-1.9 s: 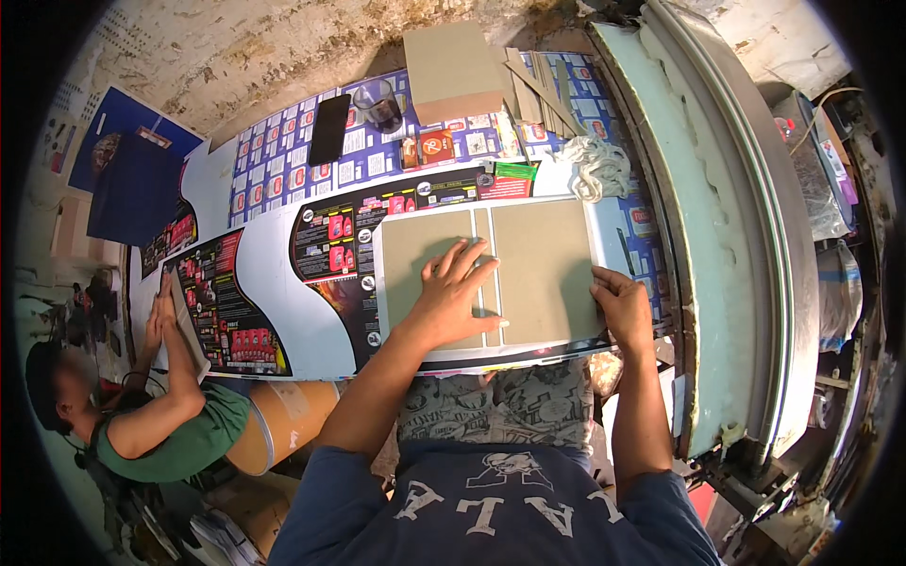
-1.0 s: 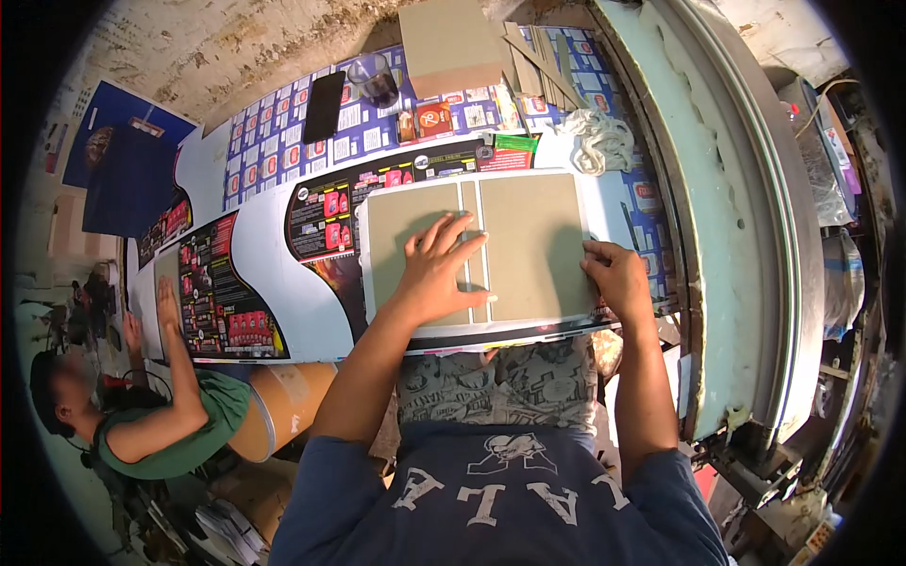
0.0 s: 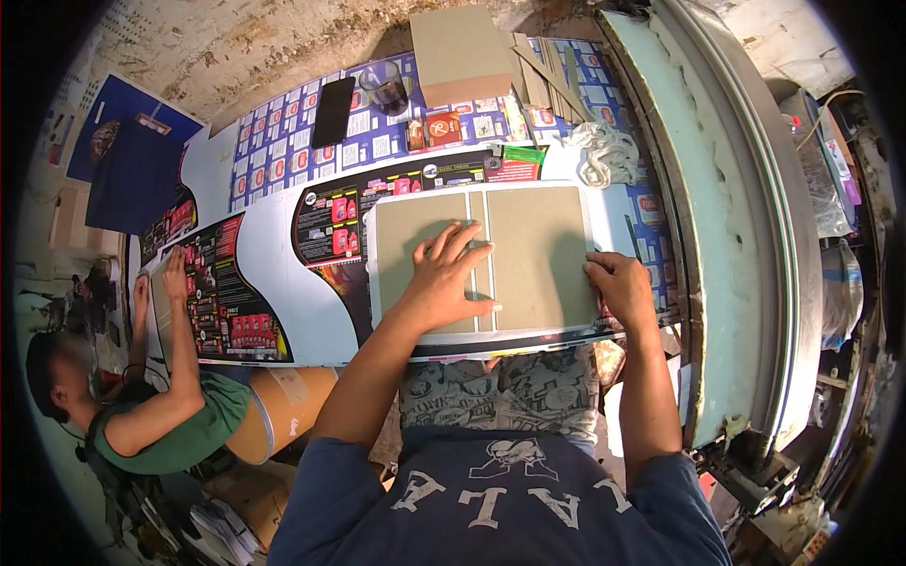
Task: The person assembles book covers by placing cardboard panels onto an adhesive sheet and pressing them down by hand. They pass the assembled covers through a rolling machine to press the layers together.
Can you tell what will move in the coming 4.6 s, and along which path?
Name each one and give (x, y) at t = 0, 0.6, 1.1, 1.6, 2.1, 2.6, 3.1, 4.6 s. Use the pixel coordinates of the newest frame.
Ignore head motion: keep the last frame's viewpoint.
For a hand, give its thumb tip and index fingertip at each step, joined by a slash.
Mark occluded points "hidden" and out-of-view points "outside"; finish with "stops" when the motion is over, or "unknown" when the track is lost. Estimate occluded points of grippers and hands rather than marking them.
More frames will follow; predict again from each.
book cover with grey cardboard panels: (484, 260) (492, 257) (482, 263) (482, 263) (480, 264) (332, 283) (326, 295) (317, 304)
blue and white cover sheet: hidden hidden hidden hidden hidden (640, 389) (600, 389) (787, 218)
left hand: (487, 310)/(487, 251) (482, 306)/(482, 247) (489, 307)/(486, 247) (493, 306)/(488, 248) (460, 258)/(445, 220) (277, 298)/(268, 271) (291, 299)/(276, 262) (497, 290)/(498, 254)
right hand: (590, 267)/(593, 256) (578, 254)/(585, 236) unknown

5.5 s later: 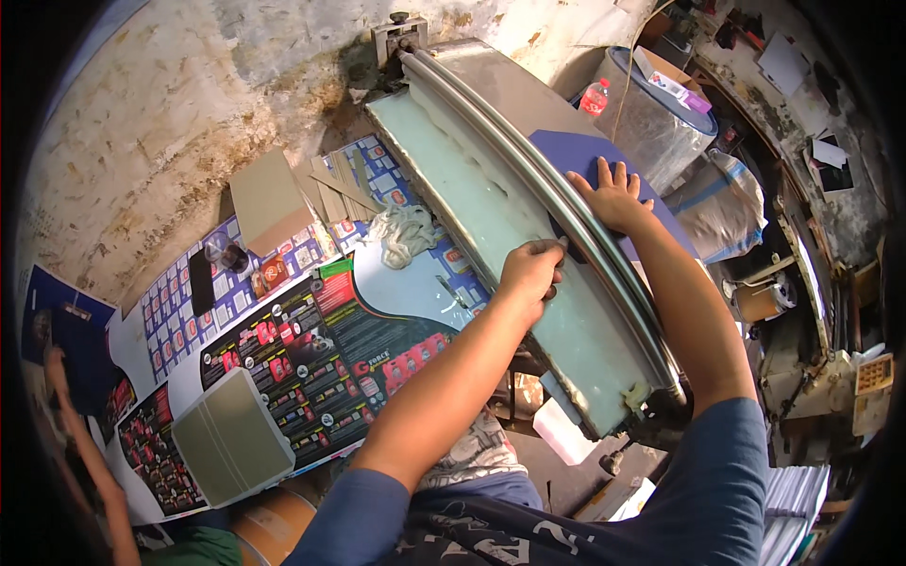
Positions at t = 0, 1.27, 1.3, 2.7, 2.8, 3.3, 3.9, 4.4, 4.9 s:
blue and white cover sheet: (602, 191) (594, 194) (591, 193) (350, 364) stops
grey cardboard panel: hidden hidden hidden hidden hidden (256, 197) (329, 347) (321, 377) (319, 380)
left hand: (567, 242)/(563, 247) (556, 248)/(560, 243) (553, 248)/(558, 242) (267, 353)/(250, 341) (270, 325)/(248, 306) (287, 238)/(283, 221) (347, 419)/(334, 400) (306, 433)/(283, 392) (306, 434)/(286, 391)

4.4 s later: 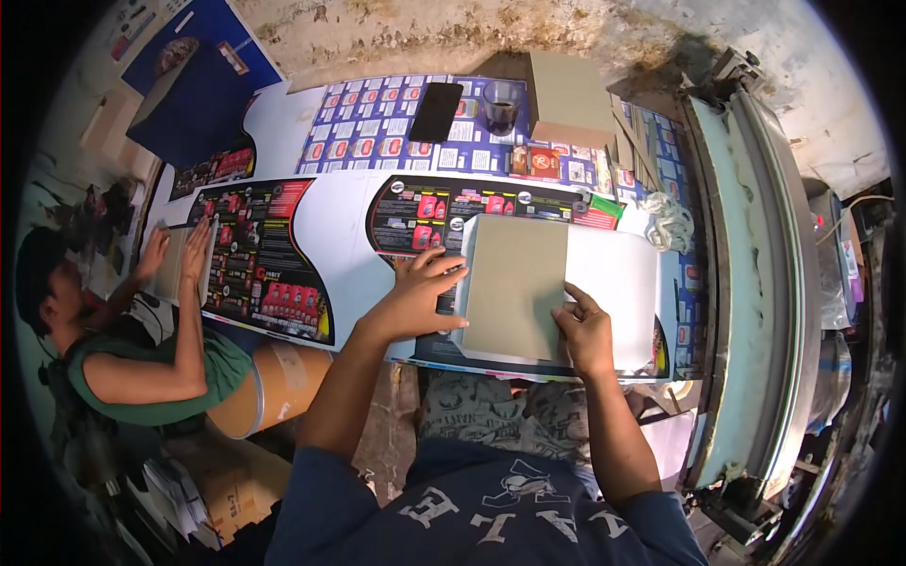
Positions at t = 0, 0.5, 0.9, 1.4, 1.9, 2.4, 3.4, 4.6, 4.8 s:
narrow cardboard spine strip: hidden hidden hidden hidden hidden hidden hidden (634, 134) (620, 179)
left hand: (461, 329)/(462, 273) (456, 329)/(465, 275) (456, 330)/(467, 275) (456, 330)/(467, 275) (453, 328)/(464, 274) (453, 328)/(463, 275) (453, 327)/(464, 273) (484, 308)/(471, 264) (542, 285)/(535, 252)
right hand: (555, 311)/(562, 288) (556, 307)/(564, 286) (558, 305)/(566, 286) (557, 305)/(566, 287) (557, 302)/(563, 287) (557, 301)/(561, 286) (557, 301)/(564, 287) (630, 164)/(627, 172) (627, 218)/(615, 226)

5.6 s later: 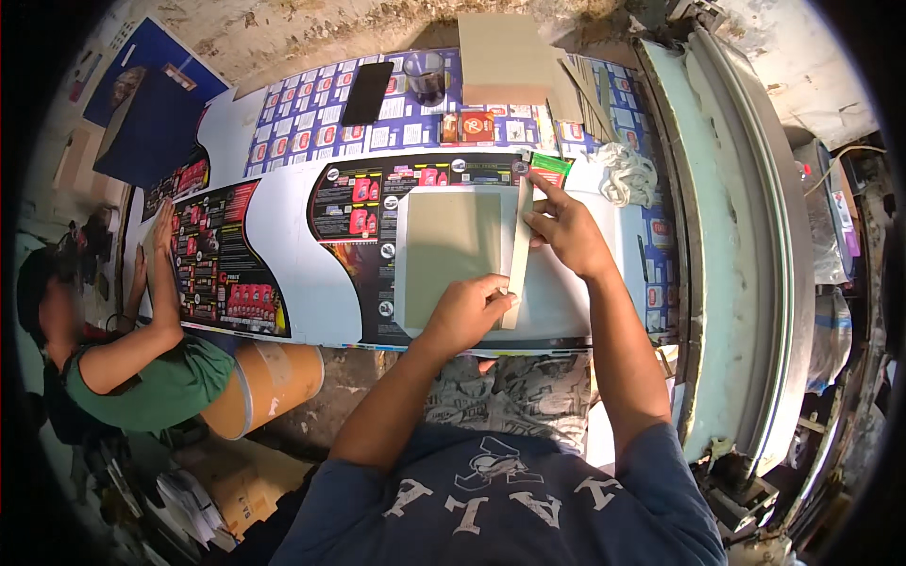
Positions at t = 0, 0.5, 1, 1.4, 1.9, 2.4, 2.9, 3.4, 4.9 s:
left hand: (512, 304)/(505, 281) (513, 323)/(500, 262) (515, 322)/(500, 264) (516, 321)/(500, 265) (514, 320)/(499, 266) (500, 313)/(498, 252) (499, 319)/(499, 253) (500, 320)/(499, 255) (548, 144)/(537, 107)
right hand: (526, 220)/(531, 178) (519, 226)/(523, 194) (521, 221)/(525, 194) (519, 216)/(519, 197) (518, 215)/(518, 198) (520, 294)/(516, 236) (517, 302)/(514, 242) (519, 302)/(514, 243) (601, 344)/(641, 315)

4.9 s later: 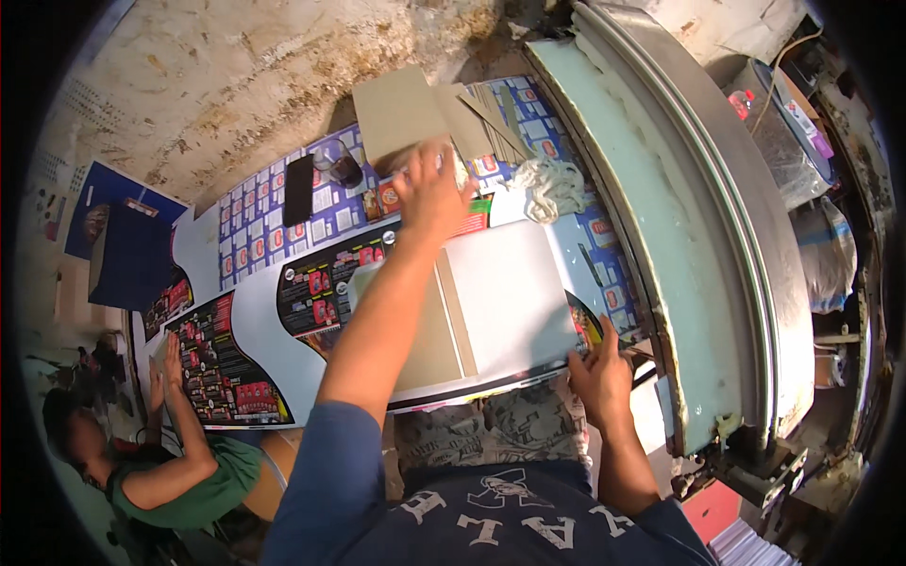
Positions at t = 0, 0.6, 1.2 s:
grey cardboard panel: (399, 110) (465, 185) (513, 298)
left hand: (469, 186)/(448, 154) (458, 250)/(462, 244) (479, 357)/(464, 295)
right hand: (575, 359)/(609, 318) (572, 327)/(571, 305) (559, 297)/(562, 274)

